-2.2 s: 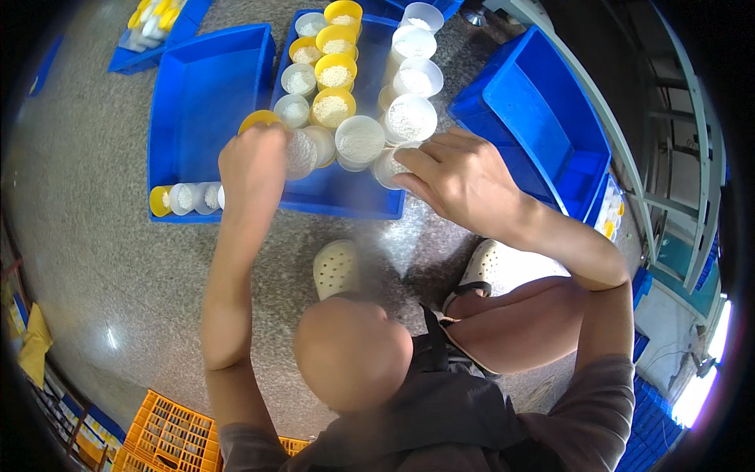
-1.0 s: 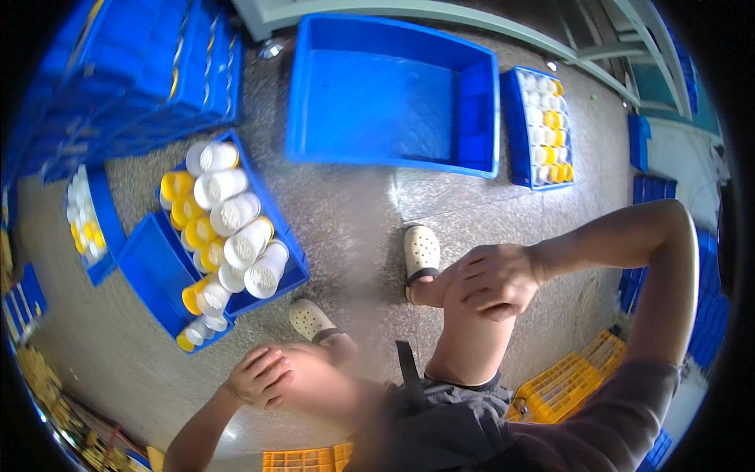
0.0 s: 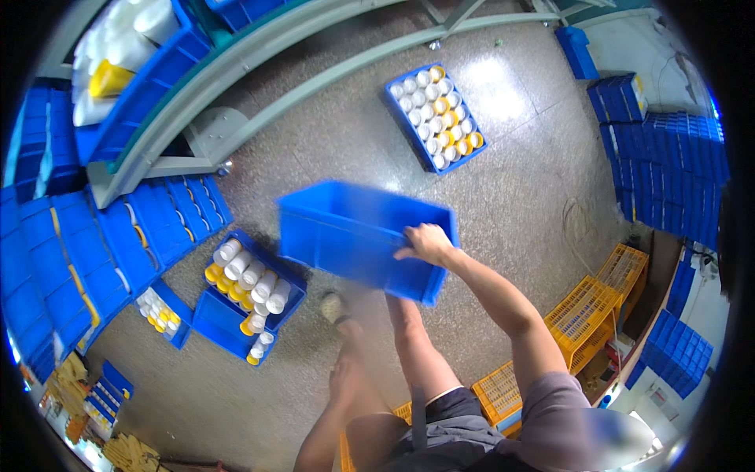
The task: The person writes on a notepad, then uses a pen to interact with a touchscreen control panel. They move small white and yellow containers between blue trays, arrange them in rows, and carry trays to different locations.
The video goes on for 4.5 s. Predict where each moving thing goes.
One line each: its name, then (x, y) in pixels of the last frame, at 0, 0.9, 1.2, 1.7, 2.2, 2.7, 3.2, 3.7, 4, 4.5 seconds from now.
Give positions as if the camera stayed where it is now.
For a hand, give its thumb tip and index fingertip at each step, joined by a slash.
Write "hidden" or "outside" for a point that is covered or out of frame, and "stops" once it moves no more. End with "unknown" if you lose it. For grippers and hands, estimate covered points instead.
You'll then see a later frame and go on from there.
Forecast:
large deep blue bin: (366, 240) (345, 205) (335, 172) stops
bunch of white cups with one yellow cup: hidden hidden hidden (125, 52) (141, 53) (61, 62) (352, 184) (361, 173) stops
left hand: (353, 376)/(351, 365) (369, 393)/(365, 389) (374, 396)/(367, 392) (192, 247)/(177, 235) (120, 78)/(121, 56) unknown
right hand: (398, 258)/(412, 242) (389, 239)/(387, 231) (398, 218)/(401, 222) (310, 228)/(305, 220) (164, 36)/(148, 24) unknown

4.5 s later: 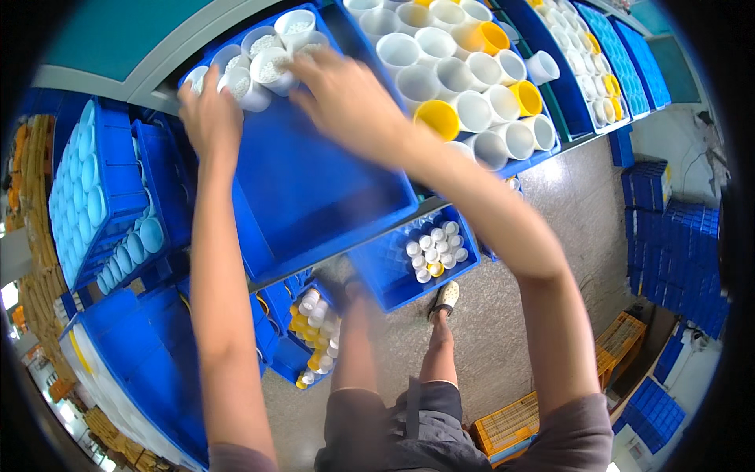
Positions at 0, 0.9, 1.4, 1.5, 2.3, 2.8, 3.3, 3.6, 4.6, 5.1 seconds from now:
small bunch of white pellet cups: (222, 78) (390, 336) (371, 258) (369, 246) (408, 223) (408, 223) (408, 223) (408, 223) hidden hidden
small bunch of white pellet cups: (287, 50) (511, 294) (422, 227) (420, 217) (434, 210) (434, 210) (434, 210) (434, 210) hidden hidden
shallow blue tray: (304, 159) (304, 159) (304, 159) (304, 159) (304, 159) (304, 159) (304, 159) (304, 159) (492, 390) (587, 406)
blue tray of empty cups: (130, 383) (130, 383) (130, 383) (130, 383) (130, 383) (130, 383) (129, 326) (125, 331) (458, 384) (580, 352)
left hand: (223, 84)/(213, 64) (351, 362)/(359, 339) (365, 263)/(359, 257) (365, 250)/(358, 246) (411, 290)/(406, 285) (217, 466)/(215, 436) (128, 383)/(140, 369) (144, 389)/(146, 375) (491, 380)/(488, 360) (593, 387)/(593, 379)
right hand: (300, 93)/(288, 67) (523, 320)/(509, 296) (424, 233)/(415, 229) (420, 223)/(413, 220) (448, 326)/(448, 323) (513, 312)/(511, 309) (448, 356)/(447, 349) (423, 326)/(421, 321) (505, 370)/(502, 376) (562, 431)/(559, 427)

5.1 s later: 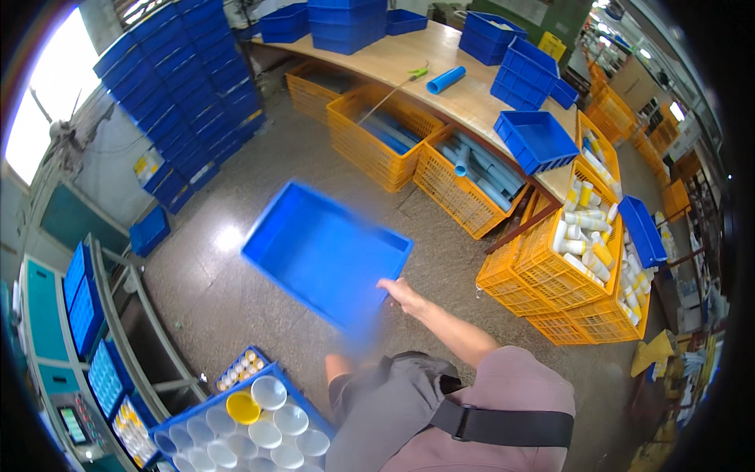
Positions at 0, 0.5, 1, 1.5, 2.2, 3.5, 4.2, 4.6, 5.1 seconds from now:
shallow blue tray: (327, 256) (380, 84) (362, 41) (362, 41) (362, 41) (362, 41) (362, 41) hidden hidden
blue tray of empty cups: (242, 437) (244, 221) (296, 108) (344, 55) (271, 113) (265, 173) (285, 164) (295, 173) (301, 204)
green air blow gun: (418, 73) (418, 73) (418, 73) (418, 73) (431, 87) (267, 119) (273, 125) (290, 136) (305, 156)
left hand: (252, 407)/(250, 402) (216, 255)/(216, 253) (253, 116)/(253, 120) (296, 74)/(293, 99) (256, 143)/(258, 147) (285, 218)/(297, 227) (307, 198)/(314, 207) (313, 205)/(315, 227) (333, 229)/(340, 235)
right hand: (375, 281)/(373, 287) (383, 111)/(382, 115) (318, 75)/(318, 82) (380, 68)/(377, 67) (421, 88)/(434, 87) (272, 115)/(273, 112) (280, 119)/(275, 119) (296, 130)/(286, 131) (310, 148)/(299, 148)

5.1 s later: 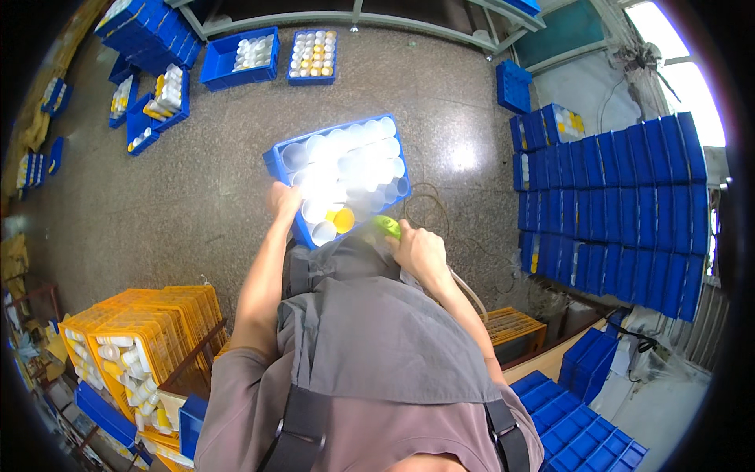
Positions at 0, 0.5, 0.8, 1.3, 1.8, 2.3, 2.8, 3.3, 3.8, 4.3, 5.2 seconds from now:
blue tray of empty cups: (340, 177) (298, 131) (278, 106) (266, 62) (267, 30) (242, 20) (204, 22) (179, 15) (179, 12) (175, 13) outside
green air blow gun: (387, 227) (392, 123) (371, 91) (353, 30) outside outside outside outside outside outside (298, 12)
left hand: (296, 188)/(291, 193) (249, 160)/(243, 173) (231, 143)/(230, 156) (223, 98)/(223, 107) (228, 59)/(221, 70) (210, 40)/(205, 48) (172, 50)/(169, 57) (149, 51)/(148, 58) (151, 49)/(151, 55) (146, 52)/(147, 58) (259, 2)/(258, 6)
right hand: (389, 239)/(405, 231) (403, 144)/(420, 146) (386, 115)/(406, 118) (367, 55)/(384, 57) (351, 27)/(364, 26) outside outside outside outside outside (300, 34)/(307, 44)

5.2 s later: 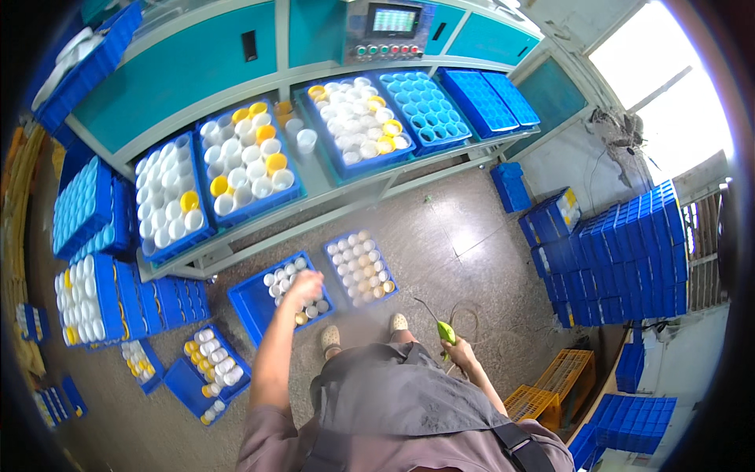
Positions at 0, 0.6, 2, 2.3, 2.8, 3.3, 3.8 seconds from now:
green air blow gun: (446, 333) (474, 258) (488, 293) (496, 265) (496, 248) (498, 257) (491, 286)
left hand: (321, 277)/(321, 280) (373, 105)/(354, 92) (360, 83)/(340, 72) (361, 79)/(344, 71) (410, 49)/(401, 32) (429, 51)/(422, 42) (608, 212)/(613, 203)
right hand: (443, 342)/(447, 342) (472, 265)/(473, 271) (487, 301)/(490, 308) (496, 274)/(497, 278) (494, 257)/(496, 261) (497, 266)/(498, 271) (489, 294)/(488, 297)

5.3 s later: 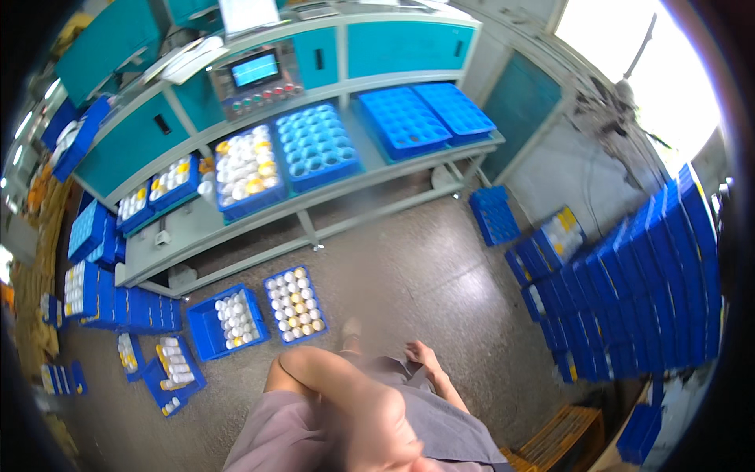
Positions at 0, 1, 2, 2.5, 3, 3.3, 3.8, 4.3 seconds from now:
bunch of white and yellow pellet cups: (250, 179) (250, 179) (247, 183) (250, 187) (235, 218) (282, 307) (297, 318) (286, 315)
left hand: outside (273, 214)/(264, 211) (243, 197)/(245, 184) (247, 184)/(247, 180) (241, 230)/(236, 217) (280, 318)/(280, 303) (291, 331)/(288, 318) (297, 324)/(294, 311)
right hand: (410, 354)/(413, 347) (234, 201)/(236, 203) (267, 192)/(260, 173) (271, 193)/(265, 177) (270, 231)/(257, 205) (304, 321)/(302, 304) (320, 328)/(315, 311) (309, 318)/(307, 306)

